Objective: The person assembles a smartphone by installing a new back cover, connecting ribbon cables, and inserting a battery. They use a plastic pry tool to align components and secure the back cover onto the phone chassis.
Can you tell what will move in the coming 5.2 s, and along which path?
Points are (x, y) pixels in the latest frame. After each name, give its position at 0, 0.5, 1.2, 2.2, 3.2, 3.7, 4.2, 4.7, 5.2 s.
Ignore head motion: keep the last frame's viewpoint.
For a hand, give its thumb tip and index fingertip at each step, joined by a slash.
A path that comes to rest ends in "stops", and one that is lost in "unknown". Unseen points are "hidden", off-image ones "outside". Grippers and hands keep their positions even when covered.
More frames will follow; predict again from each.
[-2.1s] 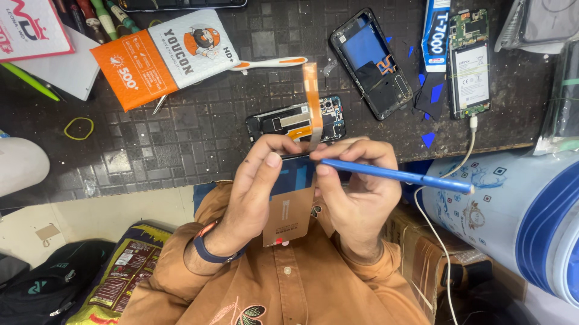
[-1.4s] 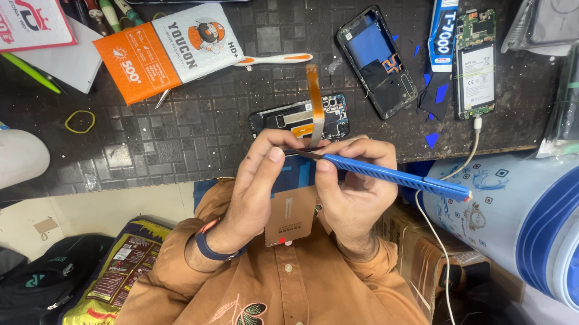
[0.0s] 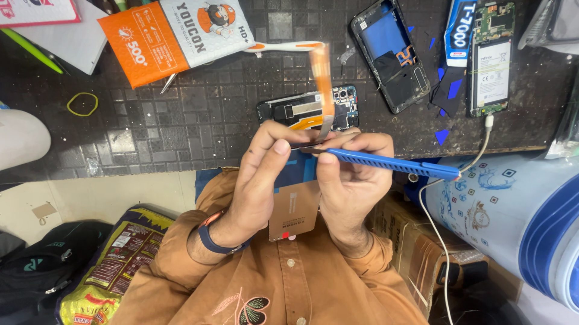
replacement phone display panel with orange ribbon cable: (295, 194) (296, 193) (295, 191) (293, 190) (286, 185) (284, 184) (290, 192) (287, 195) (286, 200)
blue craft knife: (382, 162) (383, 161) (380, 159) (368, 161) (398, 6) hidden hidden hidden hidden
left hand: (282, 143)/(299, 144) (284, 140)/(297, 141) (282, 137)/(295, 140) (281, 140)/(294, 139) (256, 128)/(288, 127) (253, 124)/(292, 123) (268, 130)/(303, 131) (277, 134)/(313, 134) (277, 140)/(309, 134)
right hand: (321, 151)/(350, 144) (321, 150)/(351, 145) (318, 149)/(344, 145) (310, 151)/(336, 148) (367, 17)/outside (312, 123)/(315, 87) (301, 152)/(306, 140) (302, 160)/(308, 156) (301, 169)/(307, 165)

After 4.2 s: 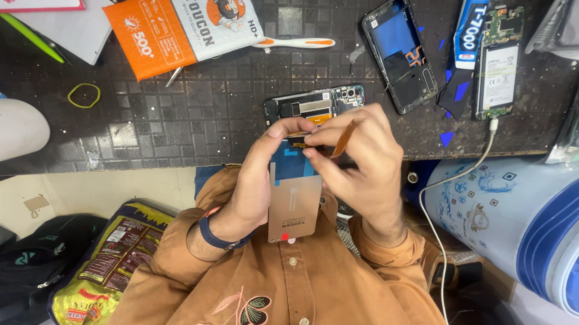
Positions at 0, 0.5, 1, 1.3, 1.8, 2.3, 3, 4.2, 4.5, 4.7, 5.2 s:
replacement phone display panel with orange ribbon cable: (295, 190) (293, 192) (292, 197) (292, 198) (294, 196) (291, 194) (291, 192) (282, 179) (280, 174) (282, 171) (303, 165)
left hand: (275, 127)/(309, 128) (285, 130)/(320, 131) (285, 136)/(316, 132) (286, 138)/(315, 132) (294, 143)/(312, 136) (288, 150)/(298, 130) (278, 156)/(293, 127) (242, 117)/(271, 113) (242, 115)/(266, 107) (252, 119)/(261, 106) (291, 141)/(280, 100)
right hand: (308, 150)/(314, 138) (309, 158)/(316, 153) (308, 166)/(315, 163) (305, 168)/(313, 166) (304, 167)/(306, 160) (289, 186)/(302, 161) (290, 196)/(303, 166) (284, 227)/(322, 185) (302, 207)/(333, 162) (313, 187)/(317, 171) (332, 171)/(344, 159)

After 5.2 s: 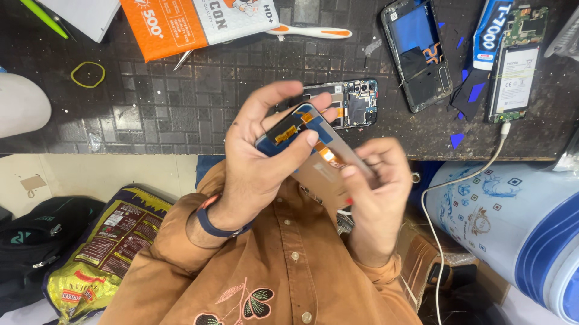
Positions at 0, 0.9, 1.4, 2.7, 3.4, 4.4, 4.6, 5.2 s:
replacement phone display panel with orange ribbon cable: (318, 158) (357, 152) (357, 150) (368, 165) (443, 158) (441, 139) (413, 134) (356, 126)
phone chassis with exposed circuit board: (327, 105) (327, 105) (327, 105) (327, 105) (327, 105) (335, 95) (342, 83) (347, 91)
left hand: (310, 133)/(302, 89) (305, 151)/(316, 106) (303, 157)/(322, 137) (334, 174)/(341, 163) (346, 134)/(355, 77) (345, 120)/(336, 65) (347, 109)/(350, 44) (339, 130)/(351, 49)
right hand: (346, 166)/(360, 154) (390, 142)/(412, 121) (391, 132)/(411, 110) (367, 215)/(372, 128) (482, 177)/(442, 127) (462, 161)/(445, 111) (414, 168)/(426, 100) (351, 171)/(398, 88)

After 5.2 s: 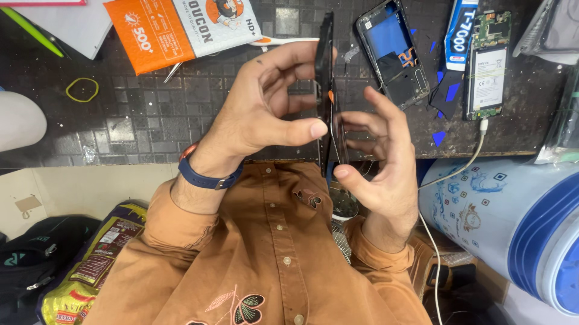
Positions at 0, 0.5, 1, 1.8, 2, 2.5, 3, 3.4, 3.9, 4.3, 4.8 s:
replacement phone display panel with orange ribbon cable: (336, 126) (349, 112) (336, 99) (315, 95) (314, 93) (305, 87) hidden hidden hidden hidden hidden
phone chassis with exposed circuit board: (324, 93) (327, 99) (324, 96) (307, 95) (306, 93) (299, 91) (323, 113) (291, 117) (294, 109) stops
left hand: (318, 129)/(325, 56) (320, 144)/(329, 66) (314, 149)/(327, 67) (304, 146)/(317, 65) (304, 146)/(316, 60) (304, 135)/(317, 62) (286, 113)/(320, 51) (249, 89)/(316, 47) (235, 89)/(306, 51) (244, 90)/(305, 54) (252, 91)/(301, 58)
right hand: (334, 168)/(373, 89) (331, 162)/(378, 91) (316, 152)/(353, 101) (307, 152)/(329, 111) (306, 153)/(326, 109) (301, 147)/(321, 100) (361, 144)/(342, 108) (338, 147)/(343, 116) (293, 139)/(307, 119) (300, 137)/(305, 117) (301, 133)/(305, 112)

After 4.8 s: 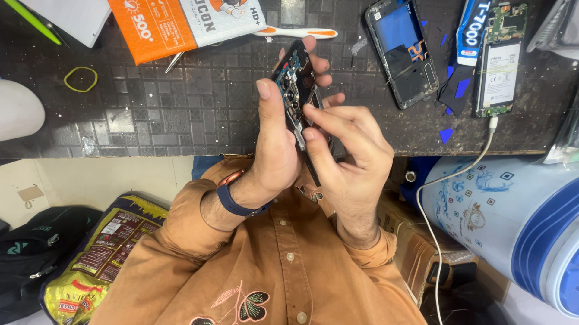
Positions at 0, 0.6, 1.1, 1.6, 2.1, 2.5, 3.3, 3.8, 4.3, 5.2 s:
phone chassis with exposed circuit board: (300, 108) (302, 109) (305, 109) (296, 108) (296, 106) (289, 107) (285, 110) (295, 94) (289, 88) (292, 95)
left hand: (258, 85)/(309, 50) (263, 88)/(312, 55) (268, 86)/(320, 59) (252, 79)/(311, 58) (249, 78)/(312, 55) (241, 77)/(303, 58) (246, 71)/(309, 48) (295, 122)/(310, 64) (287, 127)/(300, 56) (280, 90)/(316, 72)
right hand: (307, 130)/(313, 107) (307, 132)/(309, 117) (310, 129)/(315, 112) (305, 128)/(303, 111) (309, 135)/(305, 112) (297, 137)/(293, 109) (331, 139)/(327, 127) (327, 143)/(339, 114) (287, 162)/(297, 157) (279, 175)/(286, 173)

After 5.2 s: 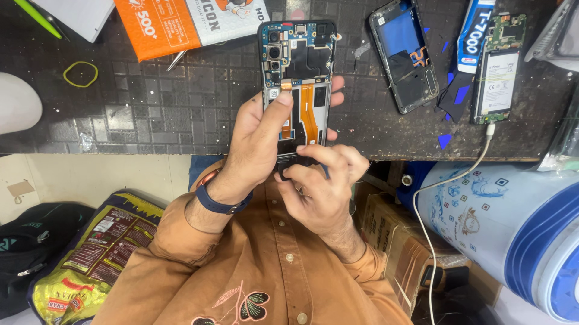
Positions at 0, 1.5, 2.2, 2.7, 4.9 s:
phone chassis with exposed circuit board: (297, 95) (290, 94) (299, 96) (306, 98) (246, 112)
left hand: (286, 90)/(322, 73) (277, 89)/(315, 79) (285, 107)/(323, 82) (278, 113)/(323, 82) (258, 144)/(269, 92)
right hand: (280, 175)/(288, 173) (270, 171)/(279, 160) (263, 183)/(280, 161) (265, 186)/(286, 163) outside

